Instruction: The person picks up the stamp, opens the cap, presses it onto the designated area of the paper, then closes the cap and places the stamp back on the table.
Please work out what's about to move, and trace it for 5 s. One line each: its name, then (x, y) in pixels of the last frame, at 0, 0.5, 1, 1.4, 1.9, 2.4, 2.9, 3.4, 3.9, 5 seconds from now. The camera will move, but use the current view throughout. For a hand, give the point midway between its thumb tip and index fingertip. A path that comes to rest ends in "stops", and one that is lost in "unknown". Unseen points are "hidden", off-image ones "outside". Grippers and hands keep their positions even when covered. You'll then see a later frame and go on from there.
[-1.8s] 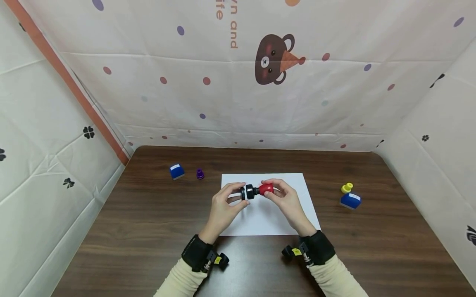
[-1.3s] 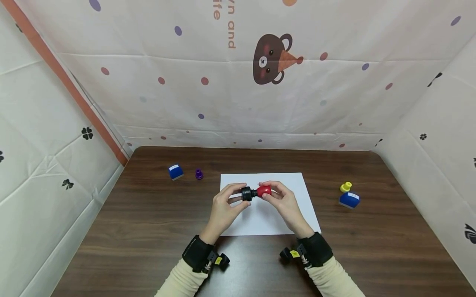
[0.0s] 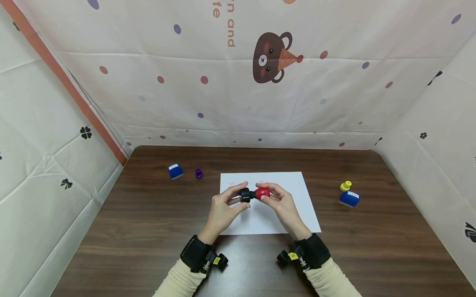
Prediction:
red and black round stamp: (255, 194) (255, 193) (254, 195) (250, 197) (246, 197) (238, 196) (210, 187) (191, 181) (186, 175) (185, 175)
black round stamp cap: (242, 196) (242, 196) (242, 200) (240, 203) (239, 206) (234, 203) (213, 196) (194, 190) (189, 183) (190, 182)
left hand: (249, 196) (249, 197) (251, 198) (254, 198) (253, 197) (243, 196) (212, 186) (190, 178) (185, 172) (183, 172)
right hand: (261, 192) (260, 192) (257, 193) (251, 194) (249, 195) (255, 196) (270, 200) (278, 201) (280, 203) (284, 204)

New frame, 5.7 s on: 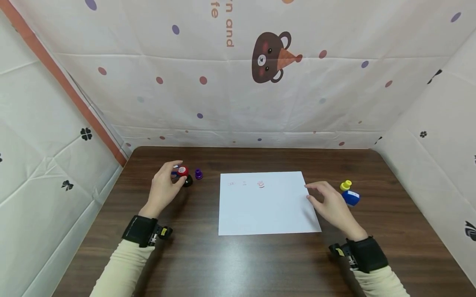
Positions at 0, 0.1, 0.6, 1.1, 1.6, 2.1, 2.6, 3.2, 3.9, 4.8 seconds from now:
large blue rectangular stamp: (352, 198) (352, 198) (352, 198) (352, 198) (346, 196) (346, 196) (335, 188) (307, 184) (277, 183) (264, 188)
translucent gray stamp cap: (350, 205) hidden hidden hidden (342, 201) (342, 201) (327, 190) (299, 184) (268, 183) (256, 188)
left hand: (183, 170) (185, 171) (196, 176) (202, 177) (205, 179) (207, 181) (214, 184) (232, 186) (252, 184) (258, 186)
right hand: (310, 194) (315, 193) (335, 188) (347, 192) (349, 195) (350, 195) (339, 188) (311, 182) (281, 180) (266, 184)

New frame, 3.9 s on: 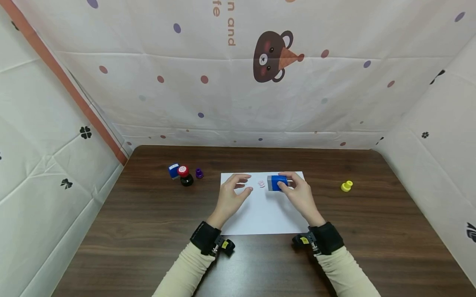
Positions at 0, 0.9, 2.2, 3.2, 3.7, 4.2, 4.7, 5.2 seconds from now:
large blue rectangular stamp: (278, 183) (265, 188) (280, 184) (281, 178) (280, 177) (277, 177) stops
translucent gray stamp cap: (269, 183) (256, 188) (243, 185) (239, 183) stops
left hand: (252, 183) (259, 186) (245, 184) (241, 185) stops
right hand: (282, 180) (267, 184) (283, 182) (281, 176) (279, 177) (276, 177) stops

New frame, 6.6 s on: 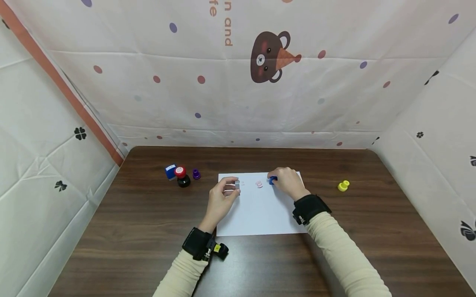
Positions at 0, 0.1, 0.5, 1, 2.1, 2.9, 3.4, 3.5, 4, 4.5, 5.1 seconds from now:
large blue rectangular stamp: (272, 180) (272, 180) (273, 180) (273, 180) (272, 179) (273, 179) (276, 175) (277, 174) (275, 178) (264, 187) (258, 190)
translucent gray stamp cap: (237, 185) (237, 185) (237, 185) (236, 186) (235, 184) (233, 184) (232, 183) (233, 183) (237, 185) (244, 187) (248, 189)
left hand: (240, 186) (240, 186) (239, 187) (238, 188) (238, 186) (236, 185) (235, 184) (235, 185) (240, 186) (248, 188) (250, 189)
right hand: (272, 179) (272, 179) (272, 179) (272, 179) (272, 179) (272, 178) (275, 175) (276, 173) (276, 175) (267, 184) (260, 186)

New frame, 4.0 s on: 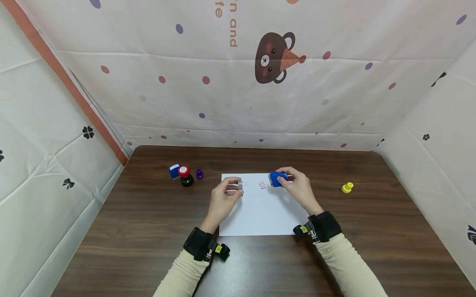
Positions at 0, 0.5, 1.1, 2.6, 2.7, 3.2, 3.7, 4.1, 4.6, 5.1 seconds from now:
large blue rectangular stamp: (278, 179) (267, 188) (262, 190) (259, 195) (258, 196) (255, 198) (253, 197) (241, 193) (217, 185) (206, 182)
translucent gray stamp cap: (240, 186) (248, 188) (251, 189) (248, 193) (247, 194) (245, 200) (243, 200) (241, 201) (219, 191) (208, 189)
left hand: (243, 187) (251, 188) (253, 189) (254, 192) (255, 192) (256, 195) (253, 196) (241, 192) (217, 185) (203, 182)
right hand: (280, 176) (270, 185) (263, 187) (258, 192) (256, 194) (253, 198) (253, 195) (262, 191) (284, 190) (303, 189)

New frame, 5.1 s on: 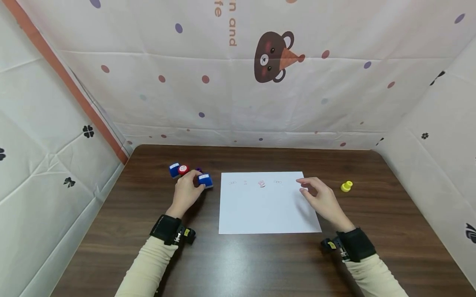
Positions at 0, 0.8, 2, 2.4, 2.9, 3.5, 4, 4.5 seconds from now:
small yellow stamp: (347, 186) (347, 186) (347, 186) (345, 186) (344, 186) (329, 183) (305, 178) (288, 180)
left hand: (203, 181) (202, 182) (210, 188) (215, 194) (222, 197) (232, 197) (244, 192) (255, 190)
right hand: (302, 188) (308, 187) (347, 180) (349, 183) (350, 185) (334, 183) (308, 180) (291, 182)

